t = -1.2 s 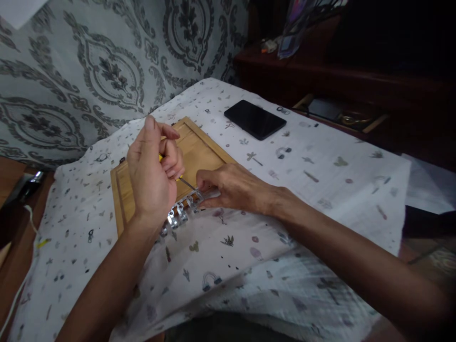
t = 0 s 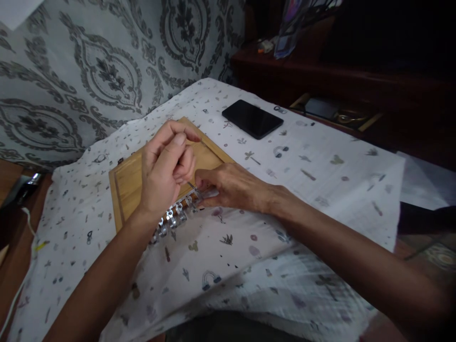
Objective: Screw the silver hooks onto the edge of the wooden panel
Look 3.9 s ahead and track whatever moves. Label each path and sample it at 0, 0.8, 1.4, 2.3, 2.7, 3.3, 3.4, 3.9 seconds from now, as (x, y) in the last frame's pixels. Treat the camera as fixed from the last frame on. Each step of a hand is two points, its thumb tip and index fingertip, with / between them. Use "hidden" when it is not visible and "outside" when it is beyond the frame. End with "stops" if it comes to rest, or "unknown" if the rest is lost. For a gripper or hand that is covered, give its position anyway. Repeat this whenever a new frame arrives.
left hand: (191, 131)/(200, 145) (208, 143)/(208, 155) (178, 134)/(187, 136) (191, 140)/(194, 146) (200, 139)/(207, 149) (189, 117)/(191, 135) (188, 117)/(192, 137) (212, 147)/(220, 150)

